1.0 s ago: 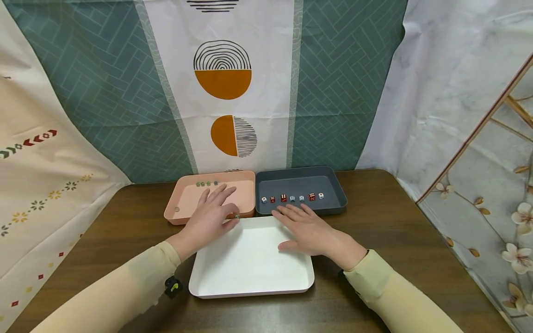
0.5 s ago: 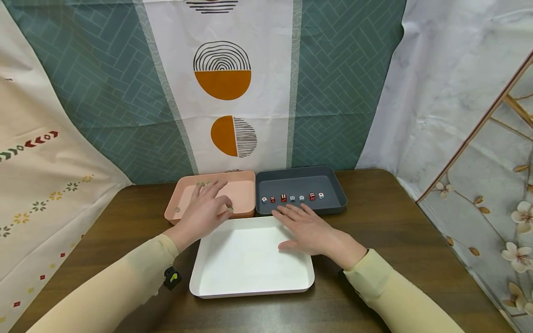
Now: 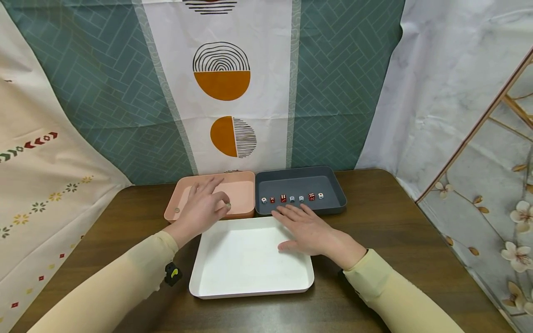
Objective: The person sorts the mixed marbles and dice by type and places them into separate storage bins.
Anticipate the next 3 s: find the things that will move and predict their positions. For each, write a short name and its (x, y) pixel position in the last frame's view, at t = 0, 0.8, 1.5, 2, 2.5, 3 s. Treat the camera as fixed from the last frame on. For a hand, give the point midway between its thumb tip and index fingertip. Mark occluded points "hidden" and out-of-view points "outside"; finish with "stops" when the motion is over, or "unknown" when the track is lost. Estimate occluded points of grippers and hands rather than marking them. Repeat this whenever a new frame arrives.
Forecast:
green glass marble: (228, 205) (226, 197) (223, 191) (223, 191) (233, 193) (233, 193)
left hand: (224, 209) (221, 201) (218, 198) stops

